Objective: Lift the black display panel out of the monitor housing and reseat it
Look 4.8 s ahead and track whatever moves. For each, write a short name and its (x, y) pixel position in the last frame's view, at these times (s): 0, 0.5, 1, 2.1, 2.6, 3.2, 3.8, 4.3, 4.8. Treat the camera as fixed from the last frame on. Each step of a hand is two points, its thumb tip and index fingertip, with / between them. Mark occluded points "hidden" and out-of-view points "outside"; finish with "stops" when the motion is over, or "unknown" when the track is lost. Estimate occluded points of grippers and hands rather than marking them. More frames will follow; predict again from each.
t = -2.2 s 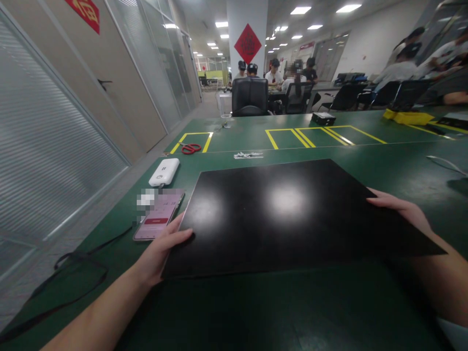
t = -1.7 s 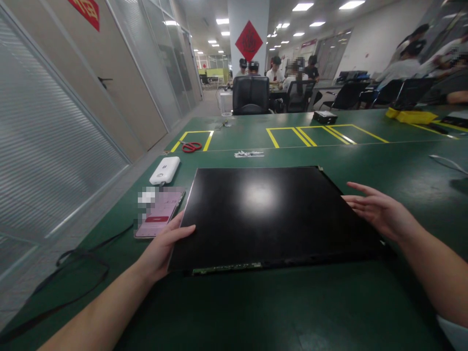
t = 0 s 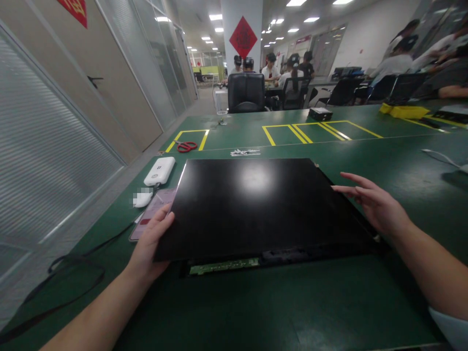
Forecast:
black display panel: (259, 203) (267, 205) (270, 206) stops
left hand: (184, 211)/(183, 204) (200, 222)/(198, 205) (203, 225)/(205, 211) (203, 222)/(206, 209) (206, 222)/(206, 210) (207, 224)/(206, 212) (207, 224)/(207, 211) (207, 225)/(207, 211) (206, 228)/(206, 212)

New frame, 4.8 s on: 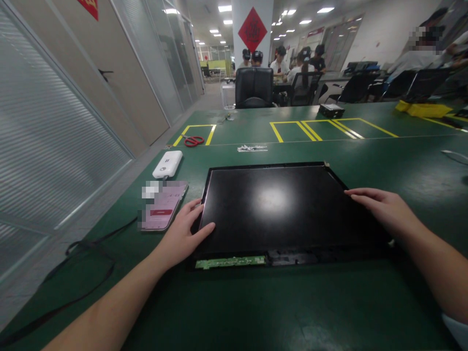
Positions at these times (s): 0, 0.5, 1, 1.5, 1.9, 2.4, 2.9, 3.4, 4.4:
left hand: (212, 222)/(212, 206) (213, 222)/(212, 206) (212, 220)/(210, 203) (213, 221)/(210, 203) (213, 220)/(210, 204) (212, 221)/(211, 203) (212, 220)/(211, 202) (204, 213)/(207, 196) (204, 214)/(205, 192)
right hand: (351, 196)/(346, 195) (350, 196)/(345, 195) (351, 197)/(345, 195) (351, 197)/(347, 192) (351, 197)/(345, 195) (352, 197)/(345, 193) (352, 197)/(345, 193) (352, 198)/(345, 193) (343, 202)/(338, 181)

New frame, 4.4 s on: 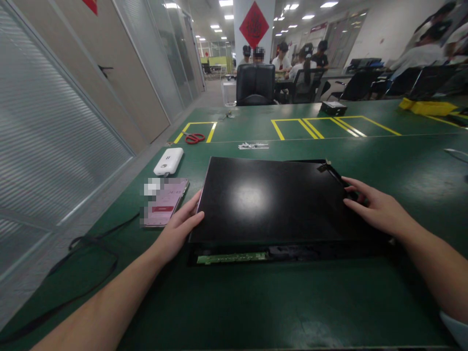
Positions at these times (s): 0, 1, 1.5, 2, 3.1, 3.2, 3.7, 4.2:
left hand: (205, 211)/(206, 189) (210, 215)/(208, 192) (210, 215)/(212, 195) (211, 217)/(211, 201) (215, 219)/(213, 204) stops
right hand: (344, 200)/(340, 179) (352, 197)/(346, 193) (352, 196)/(346, 193) unknown

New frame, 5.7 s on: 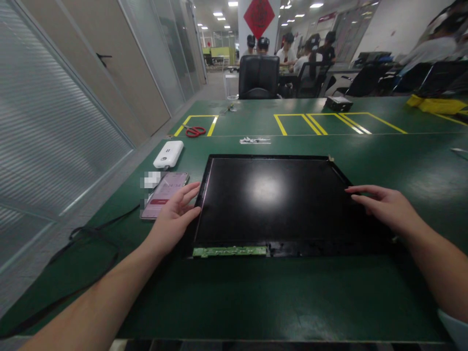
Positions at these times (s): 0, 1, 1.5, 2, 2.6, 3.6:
black display panel: (279, 197) (278, 195) (278, 193) (277, 192) (279, 189) (287, 185)
left hand: (206, 208)/(200, 185) (204, 201)/(203, 187) (207, 203)/(214, 188) (209, 210)/(210, 188) (210, 209)/(211, 183) (201, 201)/(207, 183)
right hand: (350, 196)/(346, 193) (350, 197)/(345, 194) (350, 197)/(344, 194) (350, 196)/(346, 192) (353, 193)/(352, 181) (377, 190)/(367, 178)

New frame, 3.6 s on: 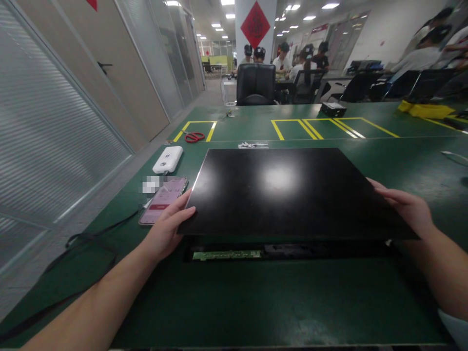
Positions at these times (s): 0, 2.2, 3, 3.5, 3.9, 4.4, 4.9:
black display panel: (284, 189) hidden (358, 161) (302, 172) (270, 190) (261, 193) (260, 194)
left hand: (200, 206)/(205, 188) (212, 224)/(218, 207) (210, 215)/(211, 199) (186, 193)/(203, 189) (194, 208)/(200, 187) stops

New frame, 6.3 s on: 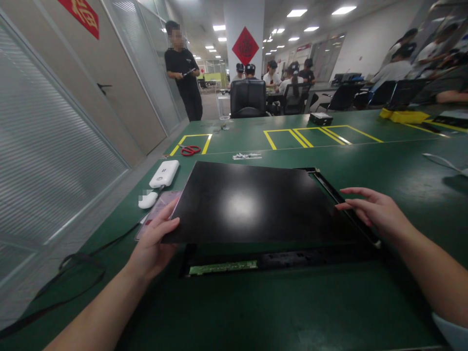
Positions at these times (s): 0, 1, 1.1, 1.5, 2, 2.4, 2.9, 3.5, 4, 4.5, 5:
black display panel: (256, 201) (263, 206) (262, 206) (265, 206) (269, 206) (270, 206) (269, 206) (272, 209) stops
left hand: (187, 218)/(189, 195) (195, 221)/(197, 199) (195, 220)/(197, 199) (199, 221)/(202, 200) (205, 225)/(204, 205) (206, 228)/(201, 204) (206, 227)/(203, 204) (206, 234)/(204, 213) (206, 229)/(206, 213) stops

